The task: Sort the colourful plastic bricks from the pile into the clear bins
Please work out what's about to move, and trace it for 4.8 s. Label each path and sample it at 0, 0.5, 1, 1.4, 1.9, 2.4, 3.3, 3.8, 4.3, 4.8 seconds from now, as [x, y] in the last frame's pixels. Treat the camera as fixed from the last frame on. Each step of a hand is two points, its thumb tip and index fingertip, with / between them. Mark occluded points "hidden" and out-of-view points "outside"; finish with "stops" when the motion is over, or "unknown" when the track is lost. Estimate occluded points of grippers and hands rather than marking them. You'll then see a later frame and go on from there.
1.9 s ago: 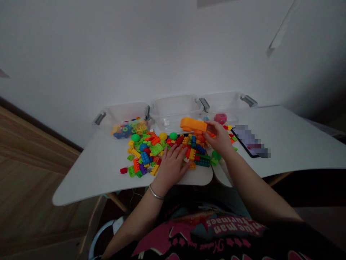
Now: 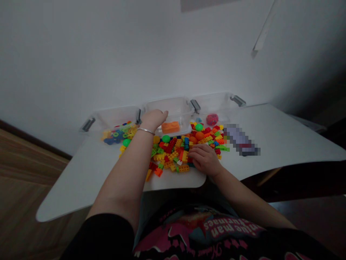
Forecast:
green plastic egg: [210, 156] [210, 156] [210, 156] [210, 156] [210, 156] [212, 155] [228, 117] [239, 91] [214, 109] [204, 122]
left hand: [167, 112]/[162, 119] [172, 124]/[169, 110] [185, 164]/[186, 155] [189, 168]/[191, 155] [191, 170]/[193, 156] [191, 169]/[193, 155] [191, 168]/[191, 154] [188, 167]/[188, 154] [188, 167]/[188, 155] unknown
right hand: [192, 157]/[187, 157] [197, 153]/[190, 150] [197, 151]/[190, 146] [201, 147]/[193, 145] [218, 145]/[213, 142] [213, 160]/[210, 151] unknown

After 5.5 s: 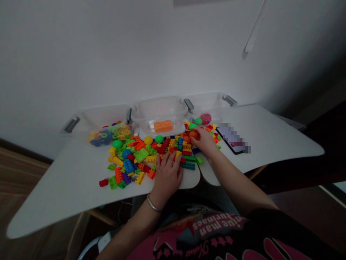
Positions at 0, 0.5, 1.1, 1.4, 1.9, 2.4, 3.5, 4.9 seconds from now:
orange plastic egg: [194, 134] [196, 131] [228, 95] [220, 104] [202, 118] stops
green plastic egg: [193, 126] [193, 126] [193, 126] [193, 126] [193, 126] [193, 126] [195, 129] [216, 110]
right hand: [191, 137]/[191, 129] [193, 133]/[194, 127] [223, 95]/[229, 86] [216, 106]/[218, 101] [216, 105]/[216, 107] [199, 123]/[197, 119] [193, 131]/[194, 125] [217, 107]/[220, 105]

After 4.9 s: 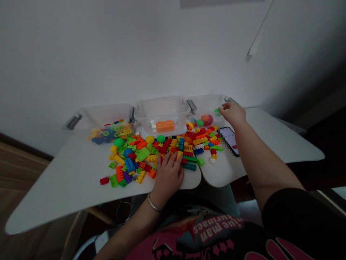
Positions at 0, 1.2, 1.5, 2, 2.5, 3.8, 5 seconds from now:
green plastic egg: [218, 111] [219, 119] stops
green plastic egg: [161, 139] [161, 139] [160, 139] [162, 135] [189, 120] [216, 122] [216, 122]
right hand: [219, 109]/[222, 107] [162, 141]/[159, 134] [158, 142]/[160, 134] [161, 139]/[160, 131] [187, 125]/[187, 115] [222, 110]/[218, 109] [191, 147]/[188, 141]

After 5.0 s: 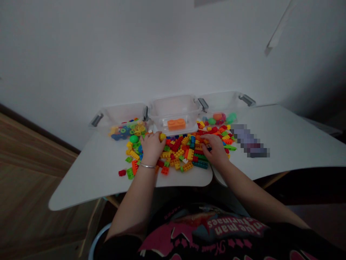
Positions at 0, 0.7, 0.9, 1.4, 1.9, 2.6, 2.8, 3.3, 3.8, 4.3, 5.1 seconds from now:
yellow plastic egg: [162, 136] [189, 146] [190, 148] [217, 112] [218, 103] hidden hidden hidden hidden hidden hidden
green plastic egg: [134, 139] [134, 139] [134, 139] [134, 139] [134, 139] [134, 139] [134, 139] [136, 139] [153, 134] [188, 150] [215, 123]
left hand: [165, 138]/[161, 133] [187, 151]/[189, 142] [188, 152]/[192, 144] [181, 154]/[181, 143] [174, 155]/[174, 147] [147, 141]/[144, 134] [137, 137]/[132, 132] [139, 139]/[134, 135] [157, 139]/[154, 127] [186, 154]/[190, 145] [190, 163]/[188, 149]
right hand: [203, 145]/[199, 138] [195, 147]/[194, 140] [190, 152]/[189, 143] [212, 117]/[217, 108] [216, 105]/[222, 100] [217, 109]/[218, 105] [220, 109]/[221, 103] [200, 140]/[197, 135] [199, 143]/[195, 140] [188, 153]/[185, 144] [212, 127]/[216, 118]

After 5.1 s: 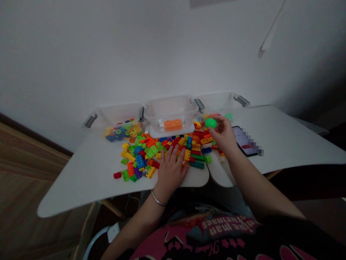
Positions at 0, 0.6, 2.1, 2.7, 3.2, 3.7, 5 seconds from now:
green plastic egg: [211, 123] [230, 105] [225, 116] stops
small green ring piece: hidden hidden [226, 137] [227, 136] [228, 136] [211, 138] [126, 113]
left hand: [187, 164]/[185, 150] [187, 164]/[186, 152] [187, 164]/[185, 152] [188, 166]/[185, 154] [187, 166]/[187, 155] [188, 165]/[185, 152] [124, 114]/[125, 111]
right hand: [208, 128]/[212, 119] [227, 105]/[231, 100] [224, 140]/[221, 135] [228, 138]/[225, 133] [227, 137]/[224, 133] [209, 141]/[210, 135] [194, 150]/[190, 148]

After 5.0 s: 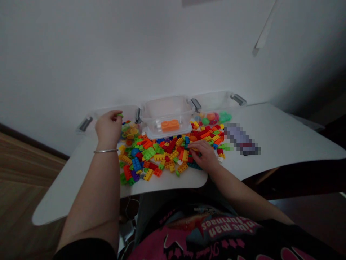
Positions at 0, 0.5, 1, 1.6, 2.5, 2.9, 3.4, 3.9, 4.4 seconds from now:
small yellow toy piece: [222, 126] [222, 126] [222, 126] [221, 127] [224, 123] [225, 122] [228, 92] [207, 103] hidden
left hand: [120, 117]/[120, 113] [127, 120]/[127, 120] unknown
right hand: [192, 151]/[187, 149] [192, 151]/[187, 149] [192, 152]/[187, 150] [219, 130]/[215, 126] [220, 128]/[220, 126] [224, 124]/[224, 120] [226, 95]/[229, 89] [208, 105]/[208, 100] [215, 103]/[214, 98]

